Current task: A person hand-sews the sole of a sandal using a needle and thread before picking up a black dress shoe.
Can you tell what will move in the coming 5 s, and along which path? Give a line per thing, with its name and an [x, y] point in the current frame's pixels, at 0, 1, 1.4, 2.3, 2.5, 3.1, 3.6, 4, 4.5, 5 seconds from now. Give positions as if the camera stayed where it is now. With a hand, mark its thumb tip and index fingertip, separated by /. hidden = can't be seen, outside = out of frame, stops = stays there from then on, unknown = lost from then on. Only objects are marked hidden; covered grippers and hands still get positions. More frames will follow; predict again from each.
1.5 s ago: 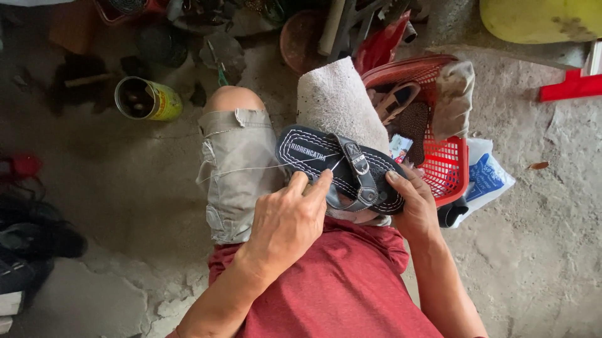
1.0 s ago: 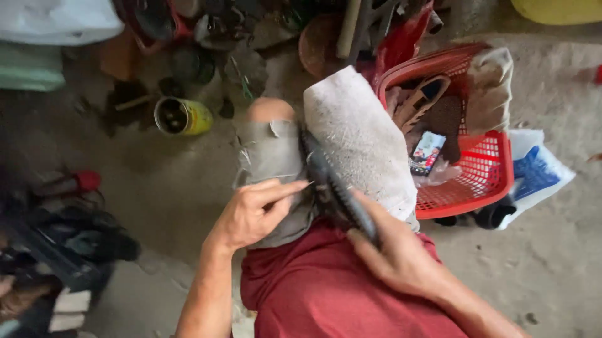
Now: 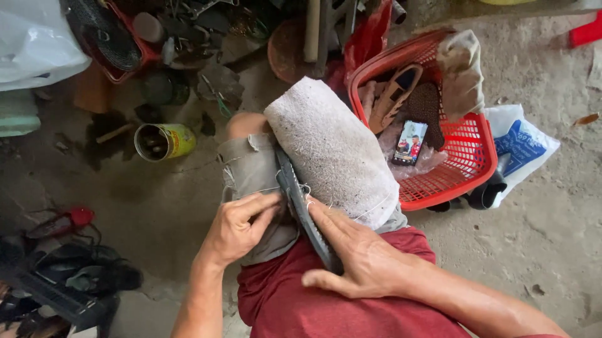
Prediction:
black sandal with white stitching: [306, 207] [305, 209] [302, 206] [295, 217] [286, 221] [289, 207] [333, 193] [321, 206] [311, 210] [339, 200]
sewing awl needle with white thread: [280, 199] [282, 203] [279, 200] [249, 217] [245, 217] [253, 213] [286, 207] [301, 202] [291, 219] [317, 201]
left hand: [275, 210]/[282, 196] [289, 204]/[278, 218] [286, 201]/[278, 212] [253, 227]/[240, 243] [243, 222]/[251, 242] [259, 205]/[258, 198] [286, 201]/[291, 195] [311, 221]/[309, 218] [294, 224]/[287, 246] [298, 190]/[301, 184]
right hand: [307, 284]/[308, 205] [316, 192]/[303, 183] [316, 195]/[297, 179] [325, 223]/[312, 221] [339, 257]/[334, 258] [333, 238]/[321, 188] [384, 196]/[361, 152] [353, 227]/[341, 183] [339, 243]/[324, 201] [381, 212]/[361, 170]

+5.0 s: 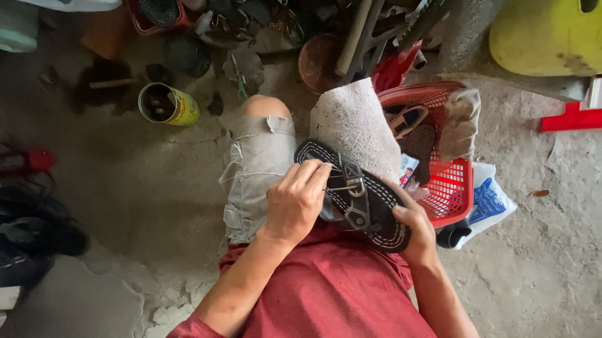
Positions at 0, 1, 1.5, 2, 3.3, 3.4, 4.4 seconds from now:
black sandal with white stitching: [356, 194] [362, 197] [335, 187] [333, 201] [331, 197] [333, 199] [354, 192]
sewing awl needle with white thread: [339, 189] [332, 182] [135, 231] hidden [312, 182] stops
left hand: [323, 175]/[329, 169] [333, 183]/[327, 183] [116, 211]/[104, 227] [187, 179]/[185, 170] [311, 186]/[310, 200] [310, 186]/[311, 200] [314, 192]/[317, 172]
right hand: [396, 211]/[380, 173] [388, 207]/[376, 170] [358, 231]/[353, 189] [408, 187]/[421, 171] [354, 267]/[352, 217] [357, 269]/[354, 215] [404, 199]/[401, 182]

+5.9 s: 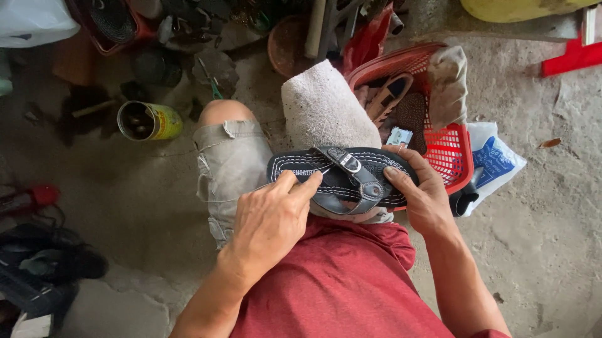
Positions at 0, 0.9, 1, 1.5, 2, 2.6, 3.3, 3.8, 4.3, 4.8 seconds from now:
black sandal with white stitching: [342, 178] [337, 186] [332, 190] [309, 194] [299, 202] stops
sewing awl needle with white thread: [323, 172] [308, 182] [301, 186] [291, 185] [271, 190] [277, 188] [265, 196] [243, 200] [260, 195] [272, 210]
left hand: [304, 194]/[323, 177] [291, 201]/[307, 187] [282, 203]/[298, 192] [275, 197]/[289, 185] [270, 201]/[271, 194] [275, 189]/[271, 202] [289, 207]/[255, 210] [237, 206]/[222, 228] [264, 207]/[260, 185] [274, 222]/[259, 227]
right hand: [388, 167]/[387, 147] [359, 216]/[358, 182] [352, 223]/[346, 191] [333, 234]/[320, 186] [337, 220]/[331, 226] [328, 215]/[317, 220] [318, 194]/[303, 166] [332, 214]/[323, 217] [353, 198]/[354, 192] [433, 203]/[443, 202]

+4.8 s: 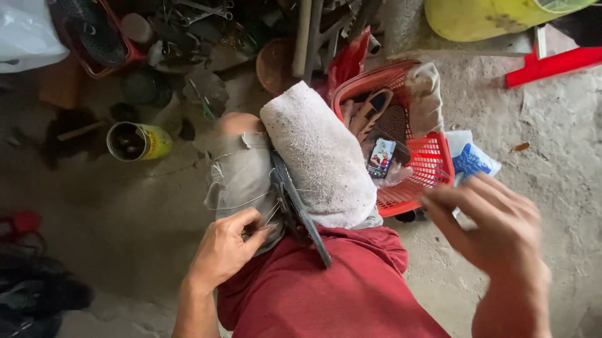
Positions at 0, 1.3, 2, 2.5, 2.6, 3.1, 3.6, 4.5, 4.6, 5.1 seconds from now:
black sandal with white stitching: [297, 207] [291, 197] [320, 204] [322, 201] [321, 201] [320, 203] [300, 190] [297, 194] [297, 192] [293, 185]
sewing awl needle with white thread: [269, 217] [270, 211] [297, 208] [304, 201] [304, 198] [302, 204] [160, 246] [273, 210] [273, 208] [276, 197]
left hand: [271, 229]/[256, 235] [274, 217]/[260, 236] [288, 196]/[284, 203] [294, 189]/[294, 189] [295, 192]/[286, 199] [295, 196]/[294, 192] [157, 249]/[163, 266] [273, 200]/[270, 180] [272, 203]/[277, 195] [268, 201]/[277, 197]
right hand: [419, 198]/[428, 196] [302, 235]/[299, 191] [338, 212]/[325, 193] [343, 208]/[330, 208] [347, 212]/[330, 210] [351, 214]/[339, 216] [317, 226]/[309, 195] [316, 189]/[303, 182] [309, 192]/[313, 192] [298, 233]/[311, 203]

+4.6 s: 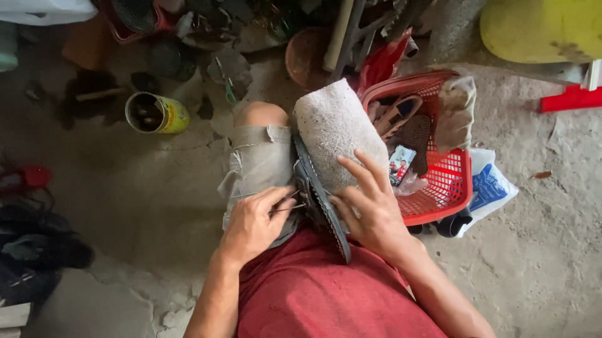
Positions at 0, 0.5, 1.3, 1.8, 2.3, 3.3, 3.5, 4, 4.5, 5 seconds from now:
black sandal with white stitching: [320, 195] [315, 187] [311, 203] [314, 203] [325, 193] [331, 189] [331, 189] [325, 194] [318, 188] [290, 194]
sewing awl needle with white thread: [293, 207] [296, 196] [299, 206] [293, 206] [311, 194] [320, 191] [320, 191] [313, 191] [307, 188] [275, 195]
left hand: [292, 202]/[298, 195] [288, 200]/[297, 196] [283, 240]/[289, 213] [283, 237]/[281, 210] [300, 219]/[303, 195] [297, 220]/[310, 196] [298, 221]/[311, 197] [289, 218]/[306, 200] [283, 200]/[303, 189] [259, 206]/[266, 202]
right hand: [332, 197]/[336, 198] [316, 239]/[331, 208] [326, 226]/[345, 247] [337, 222]/[353, 243] [358, 207]/[375, 229] [362, 201]/[382, 223] [363, 202]/[382, 224] [338, 218]/[331, 192] [322, 220]/[326, 192] [285, 246]/[299, 198]

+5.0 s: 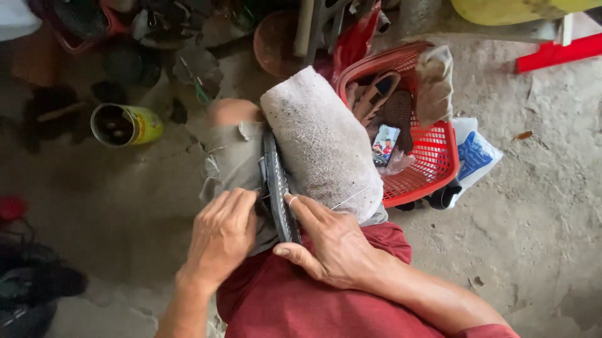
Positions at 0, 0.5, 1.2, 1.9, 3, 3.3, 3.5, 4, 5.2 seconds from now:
black sandal with white stitching: [279, 192] [258, 217] [258, 217] [258, 217] [272, 191] [275, 178] [277, 180] [281, 176] [284, 172]
sewing awl needle with white thread: [262, 196] [226, 219] [213, 234] [214, 228] [231, 223] [267, 217] [248, 219] [292, 264] [268, 212]
left hand: [248, 211]/[254, 205] [228, 225]/[223, 234] [211, 237]/[205, 240] [219, 238]/[208, 233] [242, 217]/[229, 197] [259, 219]/[261, 222] [249, 227]/[246, 248] [296, 248]/[301, 236] [267, 210]/[280, 222]
right hand: [280, 250]/[288, 197] [295, 198]/[284, 173] [238, 243]/[229, 234] [249, 236]/[223, 205] [284, 239]/[263, 224] [301, 221]/[275, 205] [293, 219]/[272, 205] [298, 231]/[282, 210] [305, 222]/[305, 216]

